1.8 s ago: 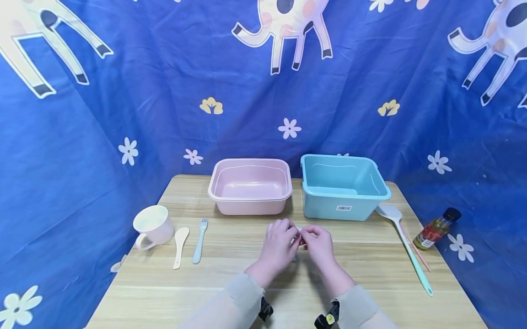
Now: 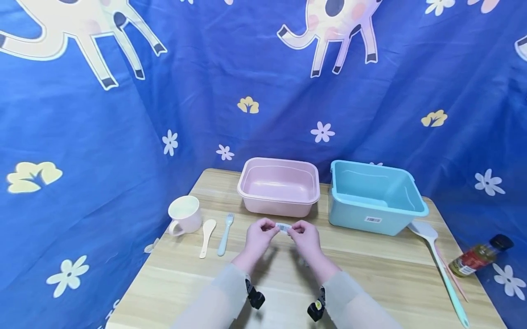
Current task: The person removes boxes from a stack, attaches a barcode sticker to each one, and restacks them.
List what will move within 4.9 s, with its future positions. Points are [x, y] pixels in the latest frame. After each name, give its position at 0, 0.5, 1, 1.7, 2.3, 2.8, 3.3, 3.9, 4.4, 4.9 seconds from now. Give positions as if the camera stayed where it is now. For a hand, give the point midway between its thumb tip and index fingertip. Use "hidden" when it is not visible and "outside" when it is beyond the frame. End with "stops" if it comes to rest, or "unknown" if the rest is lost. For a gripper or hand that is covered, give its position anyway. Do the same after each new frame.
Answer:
white barcode sticker: [283, 228] [277, 220] [278, 213] stops
left hand: [265, 228] [260, 221] [261, 215] [261, 211] stops
right hand: [276, 230] [270, 223] [270, 216] [270, 212] stops

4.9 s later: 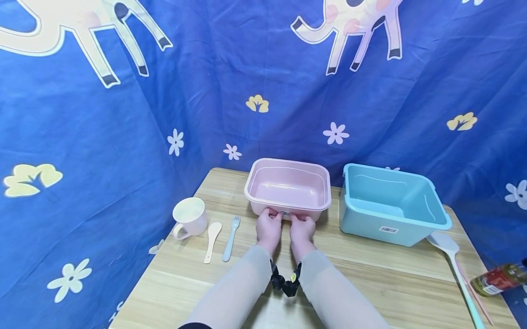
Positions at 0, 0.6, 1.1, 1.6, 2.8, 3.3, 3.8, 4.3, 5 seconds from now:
left hand: [267, 214] [267, 214] [267, 213] [267, 214] [265, 218] [268, 216] [263, 219] [223, 200] [227, 187]
right hand: [278, 216] [272, 217] [273, 215] [273, 215] [275, 217] [275, 218] [275, 223] [312, 216] [307, 198]

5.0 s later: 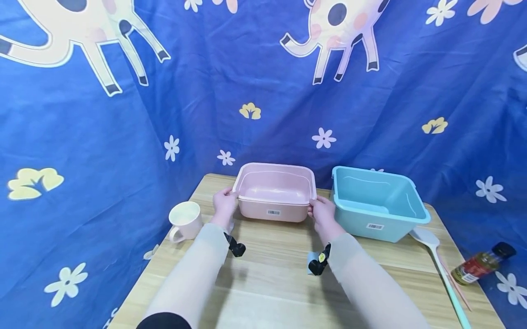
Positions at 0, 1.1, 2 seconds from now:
pink plastic box: [275, 192] [370, 150] [390, 177]
white barcode sticker: [273, 212] [368, 176] [390, 202]
left hand: [222, 190] [305, 146] [334, 171]
right hand: [299, 198] [414, 154] [432, 189]

